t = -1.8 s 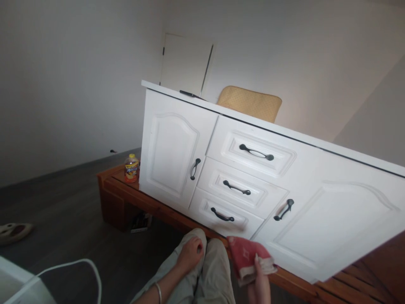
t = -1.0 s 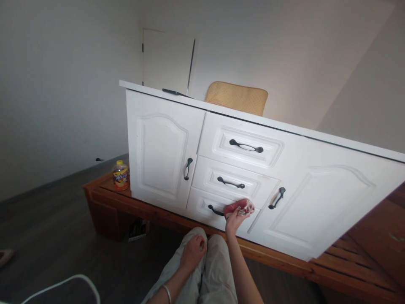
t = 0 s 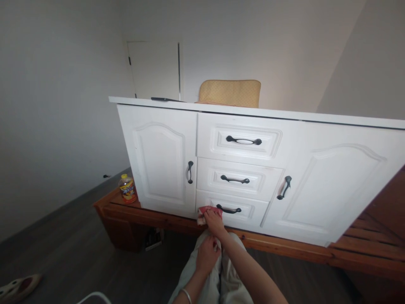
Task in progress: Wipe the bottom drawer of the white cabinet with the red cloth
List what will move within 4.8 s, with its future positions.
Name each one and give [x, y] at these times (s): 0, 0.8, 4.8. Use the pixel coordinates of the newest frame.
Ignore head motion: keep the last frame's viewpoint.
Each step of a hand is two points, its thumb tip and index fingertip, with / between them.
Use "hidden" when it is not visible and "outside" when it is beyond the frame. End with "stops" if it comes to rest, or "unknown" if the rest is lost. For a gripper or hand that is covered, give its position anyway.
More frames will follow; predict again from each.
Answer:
red patterned cloth: [208, 214] [252, 205] hidden
white drawer with black handle: [230, 209] [230, 209] [230, 263]
right hand: [207, 218]/[203, 215] [254, 211]/[249, 210] unknown

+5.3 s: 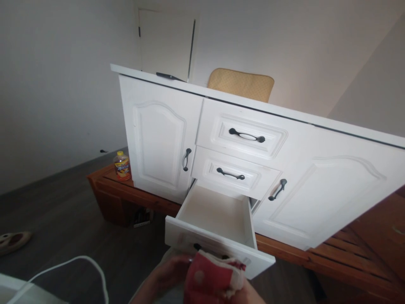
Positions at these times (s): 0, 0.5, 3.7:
red patterned cloth: [212, 277] [208, 196] [194, 210]
left hand: [191, 259]/[197, 265] [197, 253]/[205, 267] [195, 250]/[205, 266]
right hand: [215, 291]/[213, 268] [213, 202]/[206, 199] [195, 212]/[194, 211]

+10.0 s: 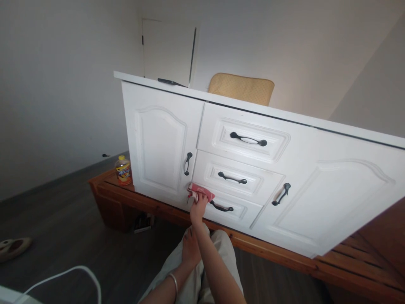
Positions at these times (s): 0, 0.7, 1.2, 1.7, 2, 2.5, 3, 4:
red patterned cloth: [201, 193] [233, 220] [241, 207] [213, 256] [211, 251] [216, 256] [209, 256] [207, 254]
right hand: [198, 201]/[198, 192] [231, 228]/[229, 220] [239, 211]/[238, 207] [226, 251]/[222, 245] [225, 249]/[221, 243] [224, 254]/[222, 249] [215, 256]/[213, 248] [216, 258]/[212, 248]

